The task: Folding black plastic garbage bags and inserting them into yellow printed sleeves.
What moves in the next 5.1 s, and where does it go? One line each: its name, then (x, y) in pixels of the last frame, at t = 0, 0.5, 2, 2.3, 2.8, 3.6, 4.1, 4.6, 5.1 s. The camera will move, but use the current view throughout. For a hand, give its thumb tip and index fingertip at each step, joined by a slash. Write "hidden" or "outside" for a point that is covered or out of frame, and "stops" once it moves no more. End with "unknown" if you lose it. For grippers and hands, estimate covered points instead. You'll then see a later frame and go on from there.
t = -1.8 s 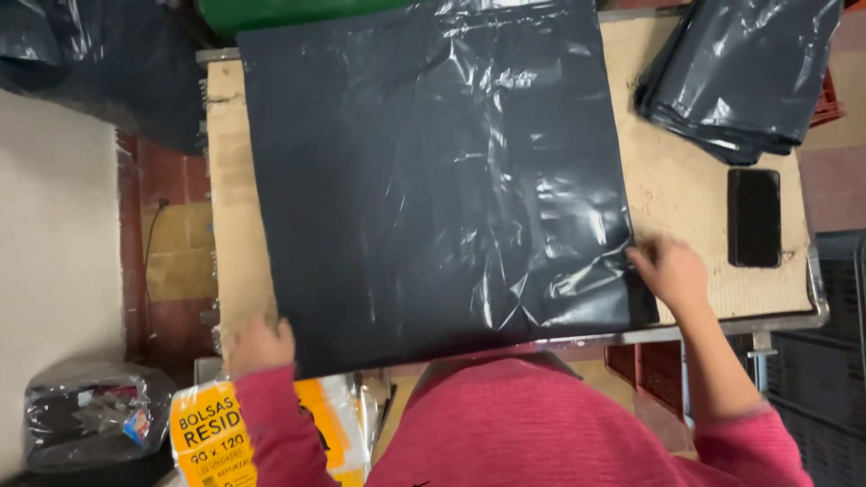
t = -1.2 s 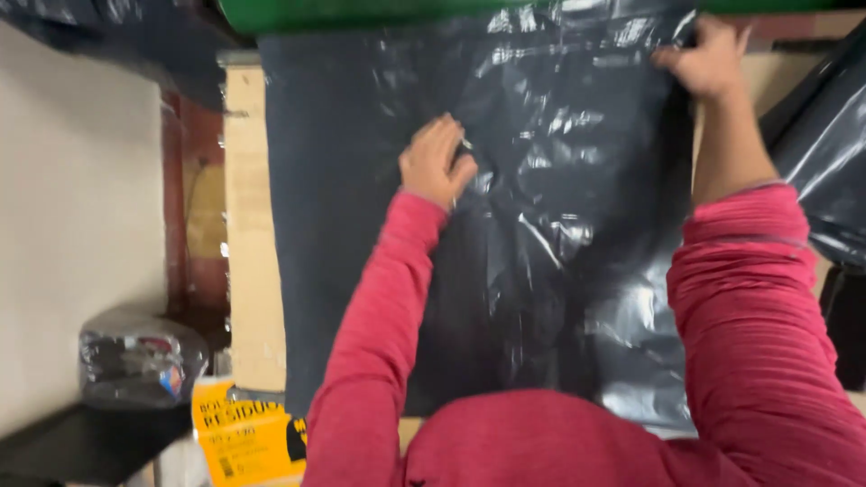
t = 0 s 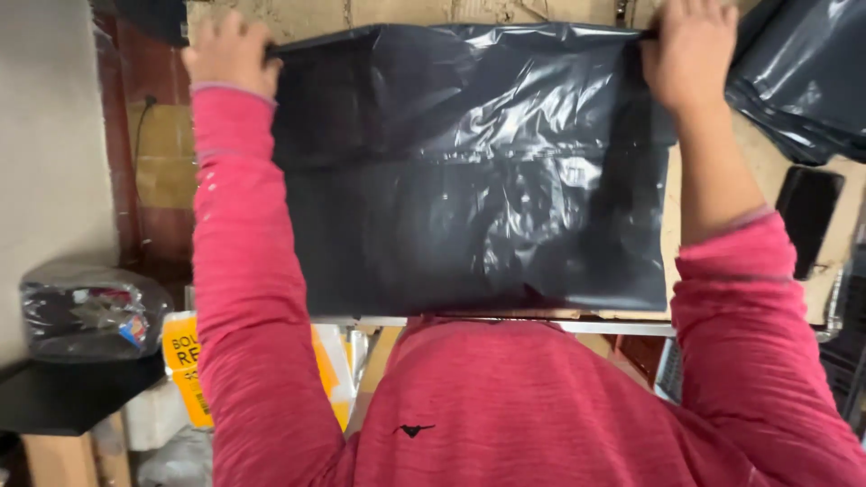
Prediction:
black garbage bag bundle: (474, 169) (483, 195) (626, 253) (616, 262) (538, 296) (530, 229) (485, 250) (404, 349) (340, 316)
yellow printed sleeve: (189, 365) (189, 365) (189, 365) (189, 365) (189, 365) (166, 360) (177, 349) outside outside
left hand: (277, 69)/(268, 46) (335, 264)/(335, 238) (499, 192)/(495, 205) (525, 211)/(509, 201) (544, 293)/(540, 273) (291, 315)/(277, 310) (230, 327)/(227, 321) (336, 383)/(350, 370) (445, 425)/(466, 417)
right hand: (662, 56)/(669, 37) (616, 274)/(630, 250) (593, 335)/(570, 318) (621, 330)/(617, 316) (613, 248)/(615, 233) (587, 243)/(592, 230) (552, 267)/(545, 252) (431, 327)/(425, 307) (529, 303)/(526, 268)

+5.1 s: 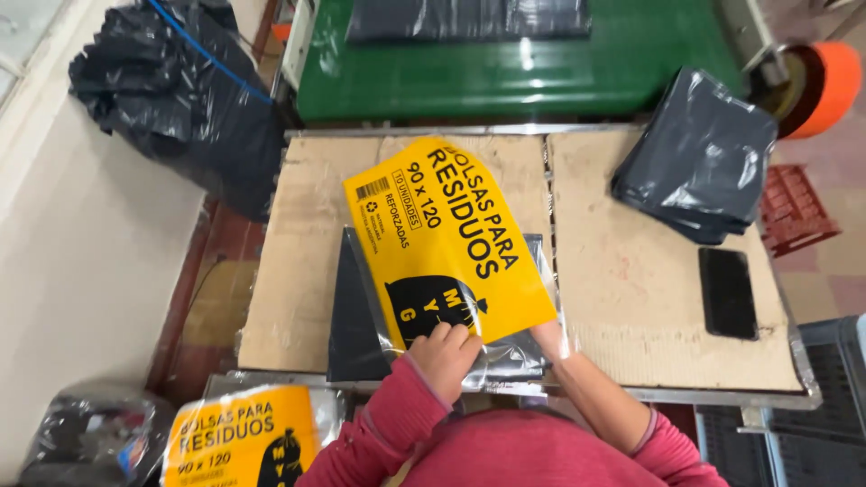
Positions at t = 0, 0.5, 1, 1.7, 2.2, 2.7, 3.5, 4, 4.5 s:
black garbage bag bundle: (365, 325) (497, 295) (646, 220) (538, 357) (553, 363) (537, 306) (461, 309) (464, 316) (469, 306)
yellow printed sleeve: (447, 243) (474, 268) (443, 189) (424, 195) (430, 200) (418, 208) (406, 177) (417, 174) (425, 166)
left hand: (460, 360)/(476, 347) (461, 292)/(467, 282) (447, 255)/(448, 245) (444, 274)/(439, 262) (460, 268)/(460, 252) (419, 283)/(415, 269) (389, 261)/(384, 260) (382, 271)/(382, 272) (396, 281)/(394, 283)
right hand: (512, 292)/(506, 274) (547, 269)/(535, 266) (685, 262)/(689, 246) (613, 367)/(607, 360) (629, 378)/(625, 368) (601, 350)/(590, 348) (423, 288)/(421, 260) (498, 242)/(499, 243) (519, 246)/(522, 250)

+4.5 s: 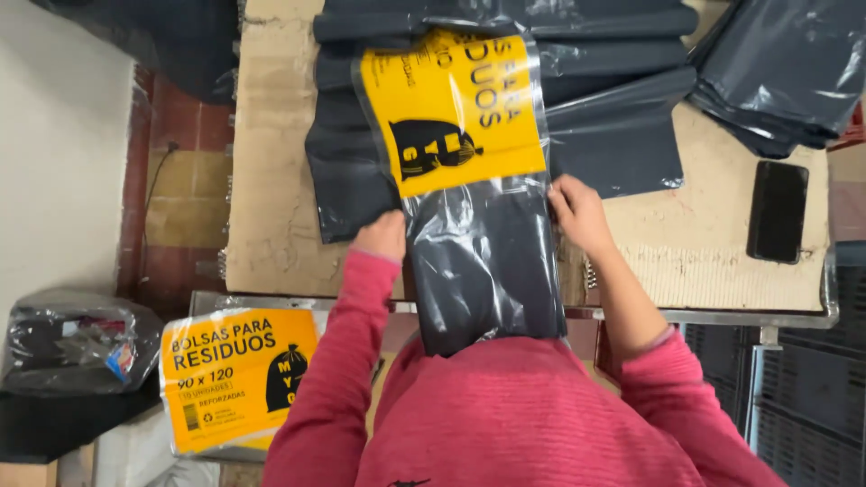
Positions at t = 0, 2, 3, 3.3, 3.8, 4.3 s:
black garbage bag bundle: (484, 257) outside hidden hidden hidden hidden
yellow printed sleeve: (453, 119) outside hidden hidden hidden hidden
black garbage bag bundle: (602, 95) (602, 95) (530, 112) (489, 175) (436, 314) outside
left hand: (400, 223)/(398, 225) (490, 369)/(497, 376) (396, 293)/(398, 295) (443, 258)/(457, 272) (353, 233)/(377, 218) (261, 301)/(270, 273)
right hand: (551, 191)/(553, 195) outside (697, 153)/(698, 141) (654, 215)/(650, 192) (740, 316)/(716, 269) outside

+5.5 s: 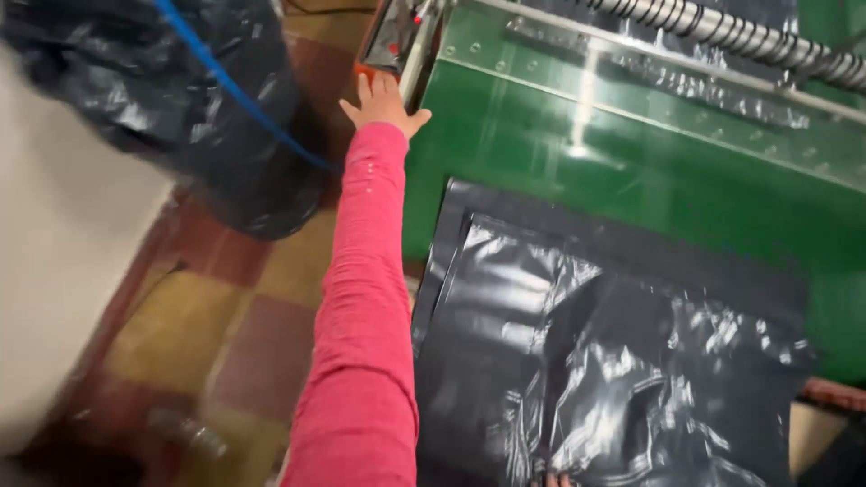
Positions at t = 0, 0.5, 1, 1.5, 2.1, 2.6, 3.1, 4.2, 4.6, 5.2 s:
black garbage bag bundle: hidden (606, 312) (580, 355) (624, 481) outside outside outside outside stops
black garbage bag bundle: (663, 47) hidden hidden hidden hidden hidden hidden (432, 447) (468, 463) (487, 444)

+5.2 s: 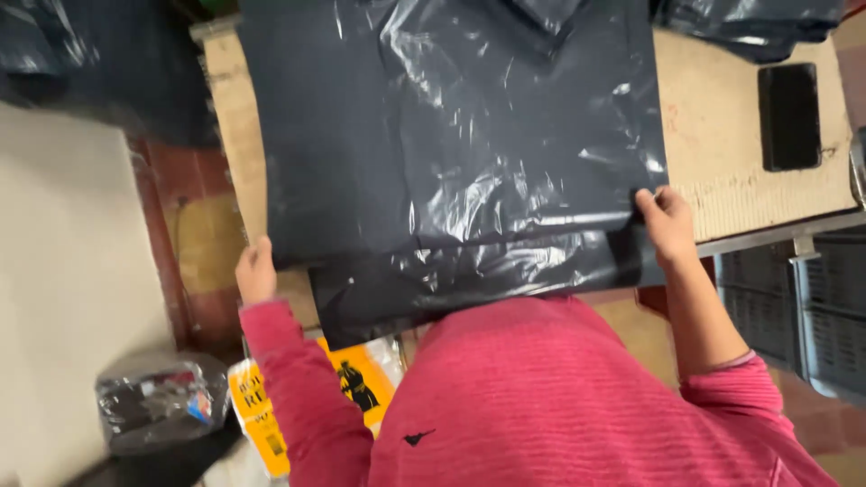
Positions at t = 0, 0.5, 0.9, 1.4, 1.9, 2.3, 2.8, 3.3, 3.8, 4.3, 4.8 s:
black garbage bag bundle: (453, 122) (454, 127) (437, 99) (458, 77) (451, 125) (450, 136) (452, 141) (451, 143) (469, 133) (488, 150) (478, 138)
left hand: (265, 238)/(264, 245) (298, 243)/(288, 240) (474, 112)/(462, 63) (425, 39)/(421, 15) (318, 31)/(355, 46) (213, 119)/(251, 103) (260, 85)/(246, 52) (272, 90)/(269, 68) (270, 132)/(263, 122) (460, 175)/(456, 148) (365, 198)/(336, 160)
right hand: (636, 196)/(637, 201) (637, 209)/(650, 205) (527, 74)/(529, 54) unknown

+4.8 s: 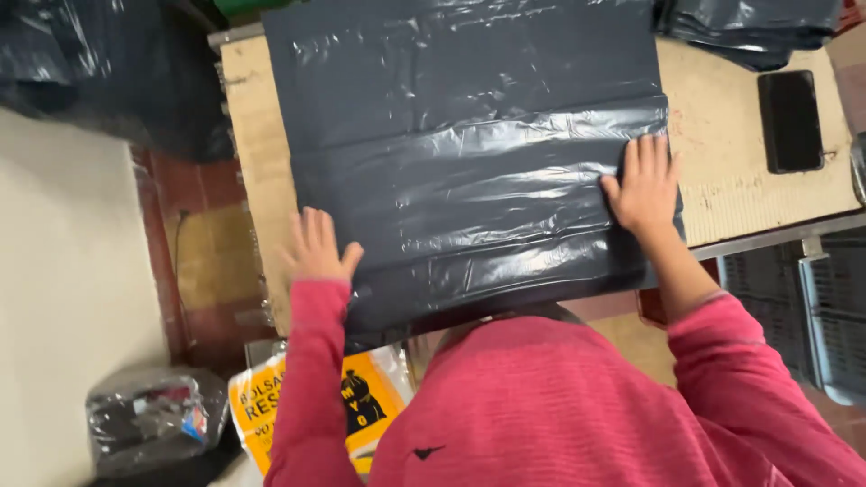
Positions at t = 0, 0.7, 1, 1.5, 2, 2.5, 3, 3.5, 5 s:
black garbage bag bundle: (480, 189) (525, 225) (595, 198) (575, 231) (555, 263) (522, 195) (519, 184) (540, 200) (583, 262)
yellow printed sleeve: (271, 406) (271, 406) (271, 406) (271, 406) (271, 406) (265, 421) (271, 402) (242, 396) (408, 207)
left hand: (367, 249)/(337, 213) (468, 176)/(472, 208) (493, 187)/(480, 186) (531, 172)/(510, 154) (502, 275)/(485, 262) (352, 379)/(344, 375) (365, 356)/(350, 356) (262, 376)/(250, 373) (436, 235)/(431, 232)
right hand: (592, 182)/(618, 144) (492, 284)/(487, 280) (570, 277)/(567, 266) (588, 296)/(588, 304) (586, 181)/(599, 154) (577, 183)/(579, 163) (581, 183)/(586, 158) (599, 202)/(598, 193) (668, 264)/(659, 243)

